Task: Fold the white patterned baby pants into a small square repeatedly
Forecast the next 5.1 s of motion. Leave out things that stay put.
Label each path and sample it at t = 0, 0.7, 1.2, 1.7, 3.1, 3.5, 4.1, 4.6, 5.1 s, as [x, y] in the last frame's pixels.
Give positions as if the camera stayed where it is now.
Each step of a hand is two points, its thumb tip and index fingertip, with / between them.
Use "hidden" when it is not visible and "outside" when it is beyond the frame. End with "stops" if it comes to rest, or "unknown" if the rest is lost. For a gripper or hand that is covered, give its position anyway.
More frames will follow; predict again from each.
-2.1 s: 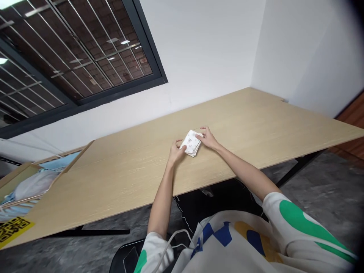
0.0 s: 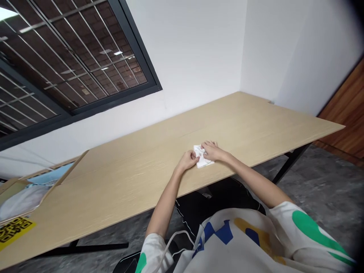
white patterned baby pants: [203, 156] [305, 191] [284, 171] [265, 164] [201, 167] [196, 163] [192, 153] [188, 147] [186, 147]
left hand: [200, 158]/[196, 158] [305, 211]/[293, 178] [290, 194]/[285, 172] [266, 173]/[260, 162] [158, 157]/[160, 151] [157, 155]/[165, 152] [176, 153]/[174, 147] [173, 147]/[173, 143] [226, 166]/[217, 167]
right hand: [205, 154]/[202, 150] [295, 162]/[302, 154] [279, 160]/[283, 148] [273, 171]/[269, 144] [232, 143]/[223, 137] [217, 137]/[212, 143] [200, 138]/[197, 141] [195, 133]/[192, 135] [193, 131]/[194, 131]

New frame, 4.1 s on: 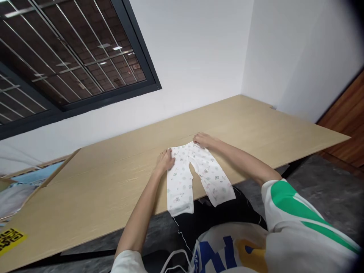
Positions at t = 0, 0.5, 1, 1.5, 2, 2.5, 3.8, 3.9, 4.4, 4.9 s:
white patterned baby pants: [191, 158] [187, 151] [185, 151] [184, 152] [177, 170] [176, 168] [176, 169] [176, 170] [178, 170] [174, 169]
left hand: [173, 157]/[171, 151] [171, 150]/[171, 146] [226, 174]/[217, 174] [220, 174]/[218, 181] [176, 192]/[175, 205] [170, 198]/[167, 202] [186, 206]/[179, 192] [185, 207]/[180, 193] [173, 215]/[184, 201] [162, 208]/[159, 208]
right hand: [199, 142]/[196, 144] [194, 136]/[191, 138] [193, 134]/[193, 134] [189, 133]/[188, 131] [170, 141]/[167, 137] [161, 149]/[160, 147] [168, 150]/[165, 145] [169, 151]/[164, 144] [186, 212]/[179, 201] [178, 182]/[173, 184]

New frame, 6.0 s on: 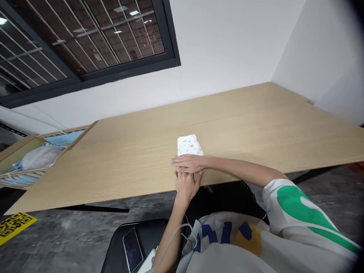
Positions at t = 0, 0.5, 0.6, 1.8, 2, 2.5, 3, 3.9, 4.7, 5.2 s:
white patterned baby pants: [189, 149] [190, 152] [190, 151] [194, 159] [195, 158] [194, 159] [196, 158] [198, 158] [197, 157] [190, 145]
left hand: [200, 172]/[192, 168] [199, 173]/[193, 161] [197, 172]/[192, 161] [186, 164]/[180, 157] [186, 162]/[183, 156] [196, 165]/[191, 153] [196, 166]/[189, 154] [201, 168]/[189, 153] [194, 165]/[189, 152] [186, 152]/[185, 149]
right hand: [178, 170]/[171, 164] [184, 148]/[179, 140] [185, 145]/[181, 137] [202, 154]/[204, 153] [202, 152]/[202, 147] [196, 164]/[191, 153] [201, 164]/[197, 149] [204, 165]/[196, 150] [206, 162]/[196, 150] [197, 141]/[194, 139]

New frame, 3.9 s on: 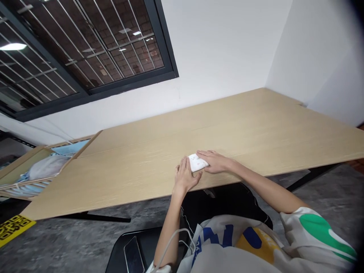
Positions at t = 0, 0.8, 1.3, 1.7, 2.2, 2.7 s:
white patterned baby pants: [197, 162] [196, 161] [189, 150] [188, 151] [188, 145] [188, 151]
left hand: [200, 172]/[189, 157] [194, 170]/[189, 156] [185, 156]/[184, 154] [188, 158]/[182, 152] [200, 163]/[193, 159] [200, 163]/[193, 154]
right hand: [203, 169]/[195, 154] [205, 166]/[195, 155] [195, 146]/[193, 143] [187, 140]/[187, 136] [181, 158]/[174, 154] [186, 148]/[181, 143]

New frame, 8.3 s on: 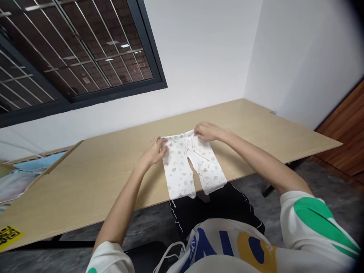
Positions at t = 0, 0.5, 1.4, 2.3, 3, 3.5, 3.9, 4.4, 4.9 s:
white patterned baby pants: [190, 154] [188, 148] [186, 146] [178, 161] [176, 155] [177, 157] [178, 161] [177, 160] [179, 163]
left hand: [166, 146]/[167, 141] [176, 144]/[173, 140] [221, 166]/[217, 167] [171, 180]/[172, 190] [186, 190]/[182, 179] [189, 191]/[183, 180] [189, 192]/[184, 180] [188, 192]/[183, 180] [187, 198]/[187, 189]
right hand: [199, 134]/[197, 137] [194, 136]/[191, 136] [195, 132]/[195, 133] [170, 136]/[170, 134] [158, 177]/[151, 170] [170, 171]/[163, 166] [169, 151]/[166, 146] [170, 143]/[168, 138] [187, 189]/[184, 184]

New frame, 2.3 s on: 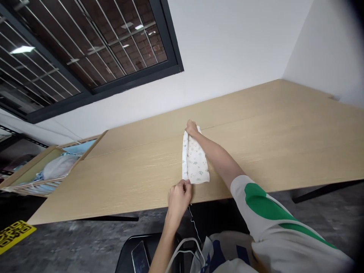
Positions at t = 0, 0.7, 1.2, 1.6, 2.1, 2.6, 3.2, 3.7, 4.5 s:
white patterned baby pants: [195, 158] [193, 153] [194, 154] [194, 157] [194, 156] [196, 162] [203, 172] [201, 171] [200, 156]
left hand: [187, 181]/[189, 191] [204, 193]/[199, 180] [207, 195]/[201, 181] [208, 195]/[201, 181] [207, 195]/[201, 181] [205, 202]/[206, 192] [202, 215]/[212, 208] [195, 207]/[193, 204] [214, 189]/[205, 177]
right hand: [186, 128]/[186, 126] [174, 177]/[166, 168] [186, 168]/[178, 162] [185, 145]/[182, 139] [186, 136]/[184, 130] [206, 194]/[202, 187] [220, 211]/[218, 214] [211, 185]/[207, 188] [189, 175]/[181, 167]

